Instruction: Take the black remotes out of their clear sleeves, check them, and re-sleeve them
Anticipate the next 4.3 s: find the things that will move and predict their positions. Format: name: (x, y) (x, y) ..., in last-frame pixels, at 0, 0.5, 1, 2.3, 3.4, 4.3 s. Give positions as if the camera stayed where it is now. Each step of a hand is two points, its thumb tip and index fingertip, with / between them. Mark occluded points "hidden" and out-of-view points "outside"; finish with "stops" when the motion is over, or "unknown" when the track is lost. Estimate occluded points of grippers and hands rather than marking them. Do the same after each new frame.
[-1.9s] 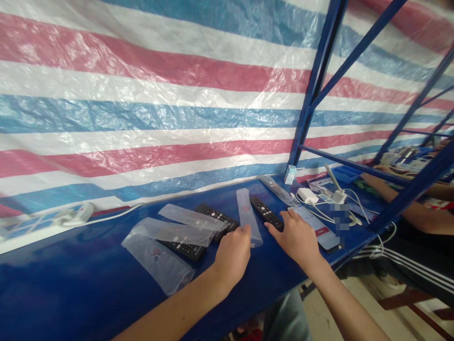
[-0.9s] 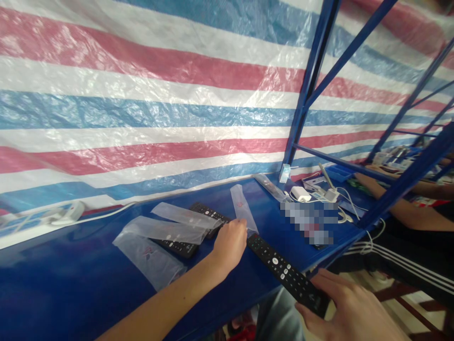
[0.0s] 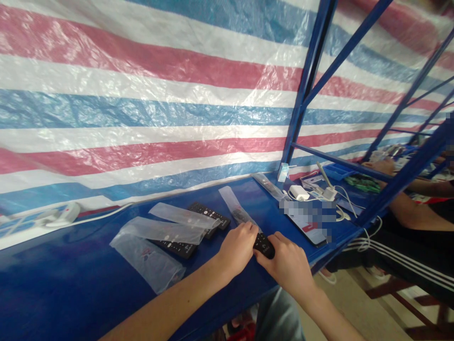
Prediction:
black remote control: (254, 237) (243, 213) (243, 216) (257, 191) stops
clear plastic sleeve: (236, 209) (242, 212) (242, 217) (259, 192) stops
black remote control: (209, 215) (209, 215) (209, 215) (206, 217) (248, 221) (249, 251)
clear plastic sleeve: (183, 215) (183, 215) (179, 215) (171, 214) (216, 208) (209, 205)
left hand: (249, 237)/(256, 237) (256, 236)/(259, 240) (212, 228)/(209, 231) (205, 223)/(205, 228) (219, 233)/(224, 235) (226, 236)/(235, 235)
right hand: (260, 249)/(268, 250) (265, 228)/(263, 232) (241, 224)/(254, 225) (220, 229)/(228, 224) (254, 232)/(265, 237) (255, 263)/(264, 267)

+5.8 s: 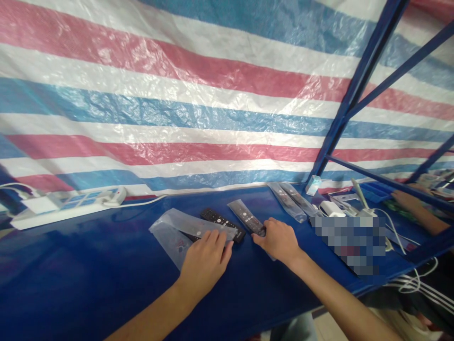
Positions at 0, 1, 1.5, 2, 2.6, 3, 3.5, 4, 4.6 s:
black remote control: (249, 221) (274, 207) stops
clear plastic sleeve: (249, 221) (275, 209) stops
black remote control: (223, 225) (221, 226) (248, 230) (282, 241) (281, 272) (271, 276) (259, 257) (232, 228) (235, 229)
clear plastic sleeve: (197, 226) (189, 224) (236, 222) (258, 220) (238, 212) (238, 214) (228, 213) (230, 225) (235, 228)
left hand: (229, 241)/(224, 241) (219, 242)/(217, 247) (230, 254)/(235, 257) (238, 242)/(242, 247) (234, 232)/(235, 239) (237, 235)/(238, 243) (243, 242)/(247, 247) (250, 246)/(252, 255) (209, 267)/(205, 265)
right hand: (254, 233)/(264, 232) (234, 240)/(241, 236) (253, 239)/(263, 238) (285, 250)/(299, 260) (296, 301)/(314, 309) (286, 303)/(301, 310) (259, 270)/(273, 275) (257, 245)/(265, 253) (239, 239)/(252, 234)

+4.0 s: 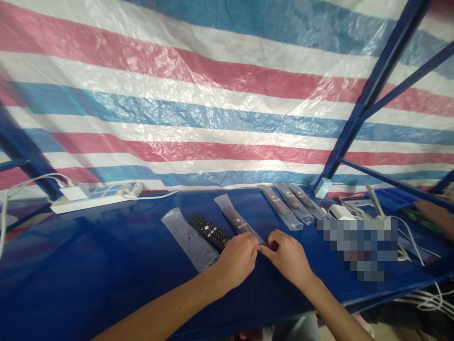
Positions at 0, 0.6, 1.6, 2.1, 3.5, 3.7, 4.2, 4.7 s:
black remote control: (239, 224) (242, 225) (267, 201) stops
clear plastic sleeve: (237, 221) (241, 224) (268, 201) (270, 206) stops
black remote control: (211, 233) (211, 233) (211, 233) (207, 232) (251, 270) (234, 250) (215, 229) (214, 228)
clear plastic sleeve: (189, 240) (189, 240) (189, 240) (180, 233) (213, 217) (212, 219) (214, 226) (216, 230)
left hand: (255, 242)/(257, 250) (216, 257)/(213, 255) (208, 258)/(204, 266) (203, 254)/(201, 265) (222, 248)/(227, 251) (227, 253)/(235, 253) (230, 251)/(234, 257) (224, 236)/(225, 236)
right hand: (262, 242)/(270, 250) (245, 234)/(257, 231) (265, 204)/(276, 204) (220, 244)/(229, 240) (259, 283)/(263, 283) (243, 265)/(249, 266) (239, 246)/(244, 248) (240, 245)/(241, 244)

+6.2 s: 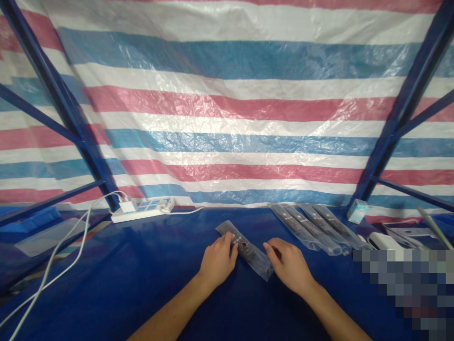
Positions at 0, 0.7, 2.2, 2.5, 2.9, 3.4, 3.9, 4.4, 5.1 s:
black remote control: (246, 250) (245, 243) (278, 217) (278, 217) (278, 217) (278, 217) (274, 219) (249, 232) (240, 247)
clear plastic sleeve: (246, 250) (244, 242) (279, 217) (279, 217) (279, 217) (279, 217) (273, 218) (249, 231) (240, 246)
left hand: (235, 242)/(234, 243) (236, 245)/(237, 246) (236, 245)/(239, 241) (239, 250)/(242, 245) (239, 250)/(243, 247) (240, 252)/(243, 252) (240, 254)/(244, 256) (225, 236)/(225, 229) (214, 233)/(217, 238)
right hand: (264, 243)/(271, 258) (257, 254)/(259, 246) (260, 251)/(261, 255) (260, 250)/(262, 255) (259, 249)/(261, 251) (267, 235)/(269, 239) (279, 233)/(282, 231) (260, 255)/(264, 252) (250, 270)/(252, 260)

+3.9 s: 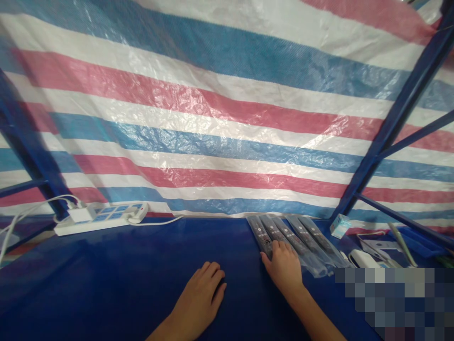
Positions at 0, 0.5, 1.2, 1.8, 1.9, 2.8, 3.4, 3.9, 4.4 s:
black remote control: (262, 239) (235, 258) (222, 279) (223, 283) (224, 284) (236, 283) (254, 293) (258, 284) (223, 281)
clear plastic sleeve: (262, 239) (234, 258) (223, 280) (225, 287) (226, 287) (237, 282) (252, 273) (215, 226) (201, 302)
left hand: (222, 281)/(226, 283) (205, 258)/(207, 248) (192, 252)/(196, 259) (197, 251)/(200, 255) (197, 251)/(200, 257) (208, 233)/(211, 238) (231, 213)/(231, 217) (188, 168)/(182, 176) (185, 251)/(178, 261)
right hand: (266, 251)/(270, 249) (244, 280)/(249, 277) (232, 303)/(235, 289) (233, 290)/(236, 287) (234, 286)/(237, 286) (273, 281)/(272, 286) (262, 328)/(267, 300) (267, 313)/(274, 313) (230, 307)/(240, 297)

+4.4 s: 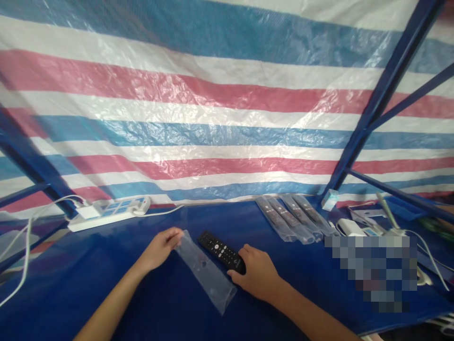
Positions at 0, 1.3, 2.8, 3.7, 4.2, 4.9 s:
black remote control: (275, 218) (254, 241) (265, 237) (266, 237) (236, 239) (229, 239)
clear plastic sleeve: (277, 220) (255, 243) (263, 228) (223, 215) (215, 247) (218, 250)
left hand: (186, 233)/(182, 242) (233, 214)/(234, 218) (262, 192)/(262, 198) (197, 184)/(191, 192) (194, 219)/(191, 226) (193, 220)/(193, 221)
right hand: (230, 272)/(238, 265) (275, 254)/(281, 266) (282, 271)/(284, 268) (274, 257)/(279, 260) (246, 253)/(251, 251) (293, 230)/(294, 233)

